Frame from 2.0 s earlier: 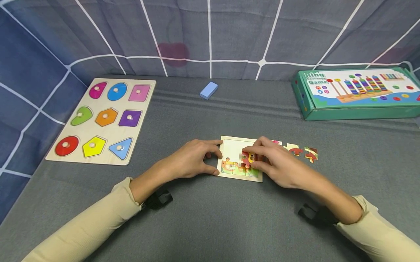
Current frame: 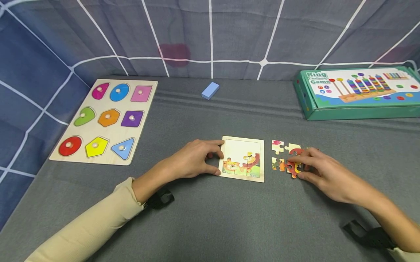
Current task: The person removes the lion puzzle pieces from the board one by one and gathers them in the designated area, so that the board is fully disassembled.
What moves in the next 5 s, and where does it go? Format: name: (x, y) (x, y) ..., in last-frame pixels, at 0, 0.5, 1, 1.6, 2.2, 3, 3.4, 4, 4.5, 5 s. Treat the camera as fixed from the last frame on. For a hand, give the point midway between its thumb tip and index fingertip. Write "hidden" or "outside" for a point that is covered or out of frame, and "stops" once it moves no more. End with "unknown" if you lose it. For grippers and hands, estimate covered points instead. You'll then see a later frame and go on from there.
right hand: (292, 167) (295, 167) (294, 166) (267, 161) (244, 163) (244, 163) (246, 163) (246, 159) (247, 158) (253, 156)

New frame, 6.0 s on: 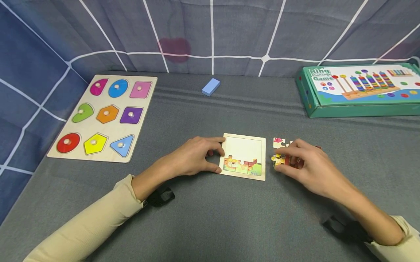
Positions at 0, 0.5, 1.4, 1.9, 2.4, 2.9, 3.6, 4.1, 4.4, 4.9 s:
puzzle piece with yellow figure and brown trunk: (280, 160) (300, 166) (317, 169) stops
right hand: (275, 163) (293, 167) (314, 171) (314, 171) (309, 168) (258, 170) (229, 168) stops

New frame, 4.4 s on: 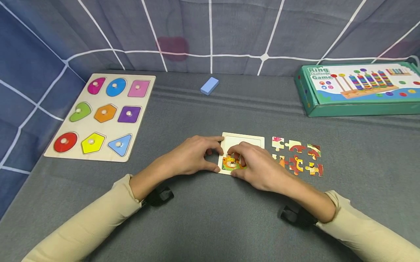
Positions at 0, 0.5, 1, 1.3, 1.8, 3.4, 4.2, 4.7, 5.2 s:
corner puzzle piece with orange cub face: (229, 162) (229, 163) (231, 162) (235, 165) (243, 165) (278, 179) stops
right hand: (228, 167) (229, 166) (232, 165) (235, 167) (244, 168) (279, 180) (279, 180) (279, 179) (272, 176)

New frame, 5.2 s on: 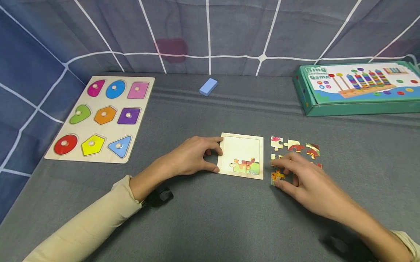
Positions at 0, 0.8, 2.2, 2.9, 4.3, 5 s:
edge puzzle piece with orange body and grass: (240, 167) (240, 166) (239, 168) (240, 169) (257, 167) (274, 170)
right hand: (271, 176) (239, 172) (237, 172) (235, 171) (252, 170) (270, 173)

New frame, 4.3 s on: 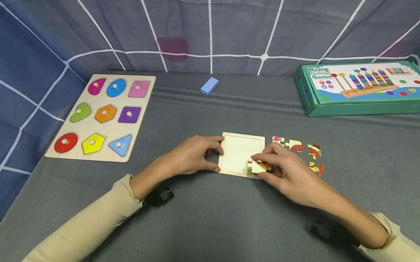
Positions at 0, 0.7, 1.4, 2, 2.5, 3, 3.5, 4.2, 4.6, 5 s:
edge puzzle piece with orange body and grass: (258, 167) (276, 171) (291, 180) (299, 183) (300, 185) (299, 185) (300, 184) hidden hidden hidden
right hand: (253, 170) (271, 174) (288, 185) (297, 187) (297, 188) (297, 188) (289, 185) (255, 172) (250, 175) (248, 173)

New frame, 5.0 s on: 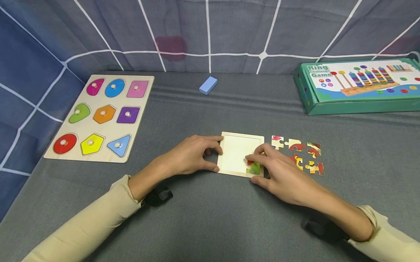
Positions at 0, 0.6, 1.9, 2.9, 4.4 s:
corner puzzle piece with green grass: (253, 167) (254, 167) (261, 164) (289, 177) (320, 190)
right hand: (247, 172) (248, 172) (255, 168) (282, 182) (313, 194)

